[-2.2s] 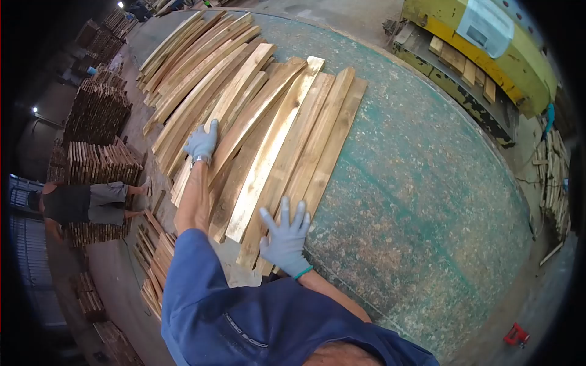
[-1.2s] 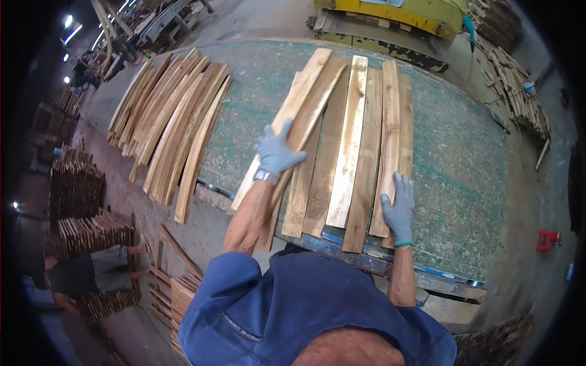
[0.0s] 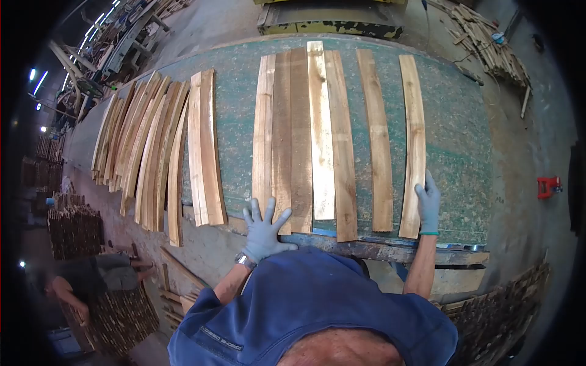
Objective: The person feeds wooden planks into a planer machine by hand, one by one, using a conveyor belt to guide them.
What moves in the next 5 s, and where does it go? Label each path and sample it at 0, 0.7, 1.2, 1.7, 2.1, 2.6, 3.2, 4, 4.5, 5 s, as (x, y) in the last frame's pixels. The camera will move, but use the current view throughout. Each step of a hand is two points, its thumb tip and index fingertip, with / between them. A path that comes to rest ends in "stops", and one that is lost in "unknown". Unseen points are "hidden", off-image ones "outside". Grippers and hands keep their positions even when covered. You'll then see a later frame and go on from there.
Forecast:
bunch of wooden planks: (313, 137) (316, 117) (309, 64) (310, 20) (309, 18) (304, 14) (278, 7) (278, 7) (278, 7) hidden
bunch of wooden planks: (174, 151) (174, 151) (174, 151) (174, 151) (174, 151) (174, 151) (179, 154) (244, 142) (278, 130) (264, 136)
left hand: (296, 247)/(289, 211) (296, 214)/(286, 178) (299, 154)/(291, 121) (304, 58)/(296, 38) (303, 40)/(295, 23) (299, 30)/(288, 13) (147, 133)/(135, 132) (218, 139)/(193, 124) (224, 120)/(212, 106) (198, 136)/(189, 129)
right hand: (416, 184)/(423, 170) (330, 229)/(350, 190) (331, 153)/(345, 122) (330, 56)/(338, 38) (327, 38)/(335, 22) (322, 29)/(332, 14) (300, 119)/(300, 104) (240, 184)/(247, 152) (298, 167)/(310, 139) (283, 168)/(304, 141)

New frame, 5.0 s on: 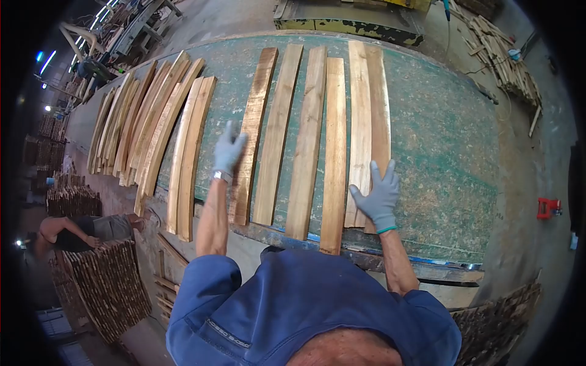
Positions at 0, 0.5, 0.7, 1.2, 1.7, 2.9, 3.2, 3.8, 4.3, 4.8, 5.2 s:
bunch of wooden planks: (313, 142) (307, 144) (308, 137) (306, 123) (298, 125) (311, 36) (314, 17) (310, 12) (301, 9) (256, 4) (256, 4)
left hand: (246, 136)/(232, 125) (293, 213)/(286, 175) (289, 241)/(280, 205) (253, 187)/(244, 166) (225, 181)/(212, 161) (300, 102)/(295, 75) (306, 56)/(300, 37) (305, 37)/(297, 22) (300, 26)/(290, 11) (142, 125)/(135, 128) (155, 124)/(144, 127)
right hand: (353, 186)/(378, 160) (303, 247)/(315, 204) (302, 243)/(320, 205) (311, 216)/(327, 181) (311, 214)/(330, 178) (328, 103)/(341, 76) (330, 56)/(342, 37) (325, 34)/(339, 20) (317, 24)/(330, 15) (325, 109)/(328, 97) (177, 185)/(170, 167)

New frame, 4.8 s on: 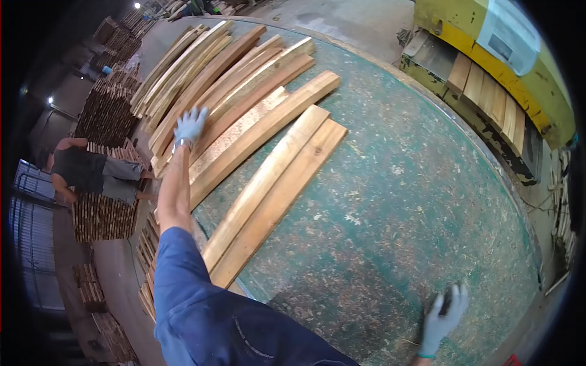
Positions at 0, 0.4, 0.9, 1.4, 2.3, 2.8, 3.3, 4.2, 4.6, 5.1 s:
bunch of wooden planks: (252, 146) (250, 146) (268, 166) (323, 217) (336, 233) (329, 236) (352, 221) (384, 172) (440, 105) (454, 81)
left hand: (207, 112)/(196, 107) (224, 129)/(207, 119) (232, 138)/(217, 130) (260, 157)/(252, 141) (256, 211)/(249, 185) (260, 238)/(245, 207) (312, 207)/(309, 173) (293, 259)/(317, 222) (400, 164)/(414, 122) (433, 114)/(433, 84)
right hand: (443, 297)/(456, 286) (223, 273)/(221, 248) (220, 258)/(228, 235) (327, 300)/(337, 286) (293, 302)/(323, 285) (349, 299)/(381, 296) (339, 292)/(375, 292) (304, 282)/(348, 268) (414, 184)/(449, 164) (453, 121)/(477, 117)

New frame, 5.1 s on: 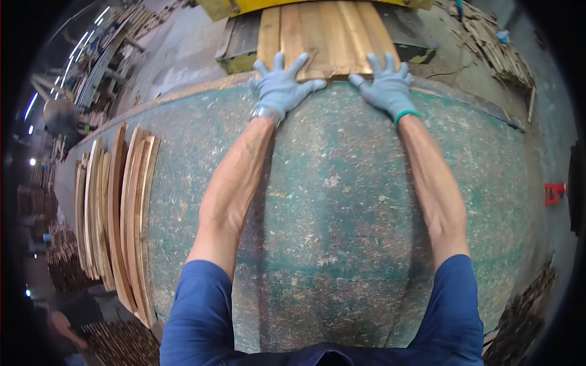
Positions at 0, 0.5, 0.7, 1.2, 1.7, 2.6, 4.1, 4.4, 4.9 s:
bunch of wooden planks: (325, 38) (301, 33) (296, 32) (258, 27) (258, 27) (258, 27) hidden hidden hidden
bunch of wooden planks: (130, 220) (130, 220) (130, 220) (132, 210) (230, 257) (276, 252) (239, 257) (243, 253) (232, 263)
left hand: (327, 89)/(306, 59) (311, 65)/(289, 38) (245, 72)/(230, 46) (112, 216)/(115, 219) (211, 242)/(184, 217) (259, 266)/(225, 239) (150, 275)/(144, 258) (165, 255)/(153, 247) (213, 323)/(193, 300)
right hand: (352, 78)/(372, 55) (346, 55)/(355, 39) (339, 53)/(350, 35) (281, 234)/(286, 204) (204, 329)/(226, 296) (316, 324)/(336, 310) (311, 337)/(325, 327) (294, 333)/(306, 322) (262, 340)/(284, 328)

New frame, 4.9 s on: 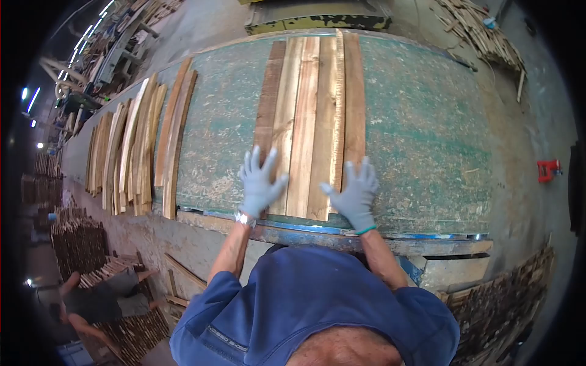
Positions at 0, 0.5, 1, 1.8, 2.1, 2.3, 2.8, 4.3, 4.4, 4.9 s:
bunch of wooden planks: (309, 124) (317, 119) (317, 118) (314, 74) (308, 34) (307, 18) (304, 14) (292, 4) stops
left hand: (286, 176)/(274, 150) (297, 223)/(287, 187) (292, 217)/(283, 185) (308, 163)/(299, 131) (307, 93)/(297, 68) (301, 52)/(292, 34) (299, 37)/(291, 22) (139, 145)/(133, 155) (141, 139)/(138, 150) (159, 142)/(148, 147)
right hand: (334, 181)/(355, 160) (398, 179)/(411, 162) (349, 169)/(359, 150) (335, 162)/(348, 128) (335, 92)/(342, 65) (323, 51)/(332, 34) (319, 34)/(328, 20) (377, 81)/(382, 72) (341, 95)/(345, 88) (201, 166)/(194, 150)

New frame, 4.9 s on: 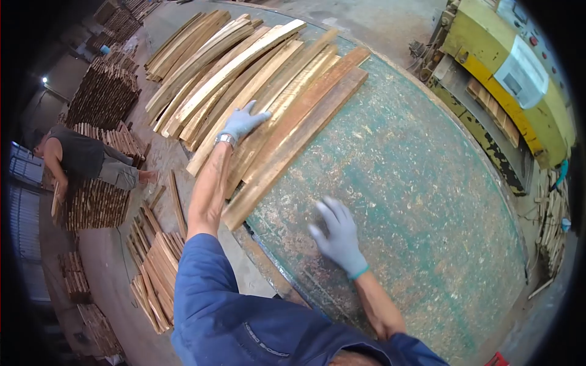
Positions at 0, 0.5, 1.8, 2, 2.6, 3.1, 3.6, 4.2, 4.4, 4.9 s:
bunch of wooden planks: (286, 124) (367, 209) (402, 251) (396, 242) (410, 216) (431, 177) (470, 108) (465, 93) (464, 90) (426, 58)
bunch of wooden planks: (224, 82) (224, 82) (224, 82) (224, 82) (224, 82) (224, 82) (224, 82) (224, 82) (224, 82) (239, 87)
left hand: (269, 117)/(249, 102) (356, 207)/(342, 184) (336, 320)/(361, 304) (320, 301)/(339, 274) (317, 282)/(342, 262) (355, 243)/(378, 214) (446, 140)/(453, 118) (461, 117)/(464, 98) (421, 85)/(424, 68) (216, 63)/(213, 71)
right hand: (311, 226)/(319, 202) (326, 273)/(370, 247) (396, 314)/(414, 309) (372, 300)/(397, 294) (354, 293)/(386, 278) (367, 247)/(400, 237) (451, 145)/(470, 136) (471, 122)/(483, 118) (472, 120)/(484, 115) (409, 97)/(418, 84)

